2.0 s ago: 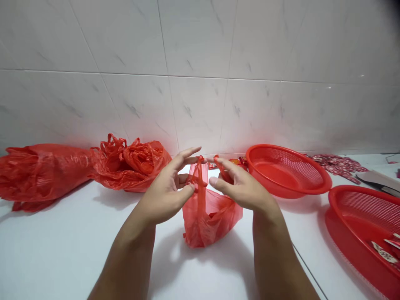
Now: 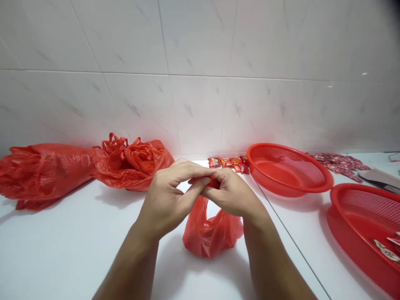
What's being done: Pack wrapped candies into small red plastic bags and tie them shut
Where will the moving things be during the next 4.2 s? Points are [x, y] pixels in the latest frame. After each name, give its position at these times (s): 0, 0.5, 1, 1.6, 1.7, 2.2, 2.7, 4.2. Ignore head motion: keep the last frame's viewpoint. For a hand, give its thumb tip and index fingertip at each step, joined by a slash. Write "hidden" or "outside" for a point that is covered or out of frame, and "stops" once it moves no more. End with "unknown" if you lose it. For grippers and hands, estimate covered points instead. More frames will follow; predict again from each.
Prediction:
small red plastic bag: [211, 232] [213, 222] [214, 219] [223, 213] [223, 212] [221, 217] [213, 211] [206, 199]
left hand: [207, 178]/[217, 170] [203, 179]/[203, 174] [206, 183]/[205, 184] [220, 197]/[222, 203] [222, 199]/[223, 203] [218, 193]/[216, 174] [209, 176]/[215, 166] [186, 180]/[187, 186]
right hand: [193, 189]/[205, 196] [204, 171]/[222, 195] [208, 174]/[221, 197] [221, 164]/[211, 177] [221, 169]/[215, 183] [223, 186]/[216, 173] [217, 176]/[216, 171] [223, 174]/[226, 188]

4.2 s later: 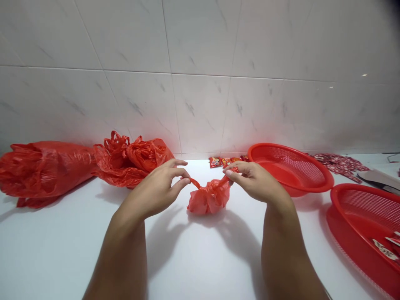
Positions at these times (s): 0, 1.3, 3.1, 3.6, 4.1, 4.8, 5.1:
small red plastic bag: [209, 197] [205, 260] hidden hidden hidden hidden hidden
small red plastic bag: hidden hidden hidden hidden [100, 106] [214, 214] [214, 222]
crumpled empty red plastic bag: hidden hidden hidden hidden [113, 139] [75, 246] [75, 246]
left hand: [190, 179]/[190, 184] [212, 265]/[225, 241] unknown
right hand: [226, 173]/[229, 187] [213, 198]/[215, 213] [235, 208]/[226, 196] [233, 212]/[221, 201] [231, 217]/[217, 200] [230, 191]/[224, 184] [222, 210]/[211, 190]

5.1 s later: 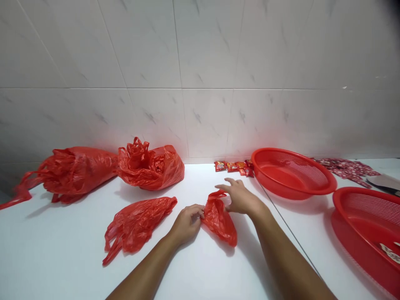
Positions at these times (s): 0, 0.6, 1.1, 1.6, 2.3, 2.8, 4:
small red plastic bag: [219, 219] [211, 196] [206, 209] [211, 199] [203, 208] [198, 212] [214, 215]
left hand: [199, 220]/[205, 222] [179, 201]/[177, 201] [202, 216]/[204, 211] [177, 200]/[180, 207] [198, 224]/[203, 219] [203, 226]/[193, 205] [203, 217]/[195, 218]
right hand: [227, 208]/[217, 190] [235, 198]/[241, 208] [219, 215]/[224, 216] [242, 209]/[235, 195] [231, 207]/[227, 213] [219, 225]/[230, 235] [225, 234]/[227, 228]

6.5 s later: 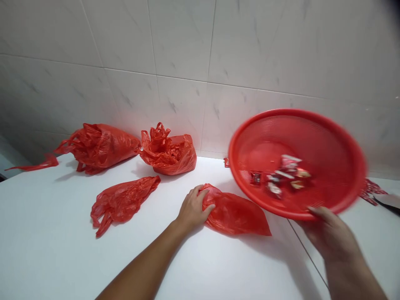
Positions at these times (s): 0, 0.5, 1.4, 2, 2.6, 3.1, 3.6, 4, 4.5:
small red plastic bag: [234, 213] [227, 214] [226, 214] [229, 216] [230, 220] [228, 211] stops
red plastic colander basket: hidden [256, 165] [238, 163] [236, 164] [242, 161] [336, 153] [352, 194] [370, 238] [370, 238]
bunch of wrapped candies: hidden [238, 180] [231, 180] [225, 206] [229, 211] stops
left hand: [212, 204]/[210, 190] [198, 206]/[205, 185] [204, 197]/[204, 185] [208, 198]/[205, 184] [205, 199]/[205, 183] stops

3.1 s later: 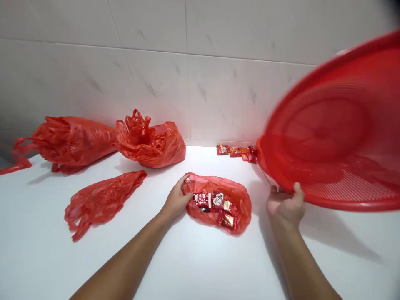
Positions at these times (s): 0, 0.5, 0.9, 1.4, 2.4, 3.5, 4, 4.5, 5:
small red plastic bag: [217, 203] [219, 203] [219, 203] [217, 202] [216, 197] [219, 185] [218, 186] [215, 188] [214, 189]
red plastic colander basket: [338, 133] [355, 184] [372, 233] stops
left hand: [192, 194]/[191, 174] [193, 194]/[192, 174] [193, 193]/[192, 174] [192, 194]/[191, 174] [188, 190]/[185, 169] [183, 185]/[185, 176] [201, 198]/[176, 169] [200, 200]/[183, 175] [191, 191]/[181, 176]

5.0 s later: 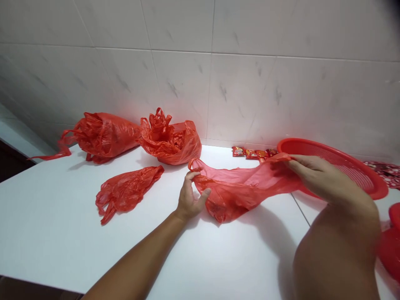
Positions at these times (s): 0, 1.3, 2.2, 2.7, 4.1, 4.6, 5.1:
small red plastic bag: [233, 189] [256, 196] [262, 195] [252, 197] [234, 194] [239, 184] [257, 189]
left hand: [208, 189]/[199, 173] [249, 157]/[253, 149] [260, 187]/[260, 152] [253, 175]/[257, 175] [206, 175]/[203, 177] [233, 159]/[226, 163] [262, 180]/[253, 168]

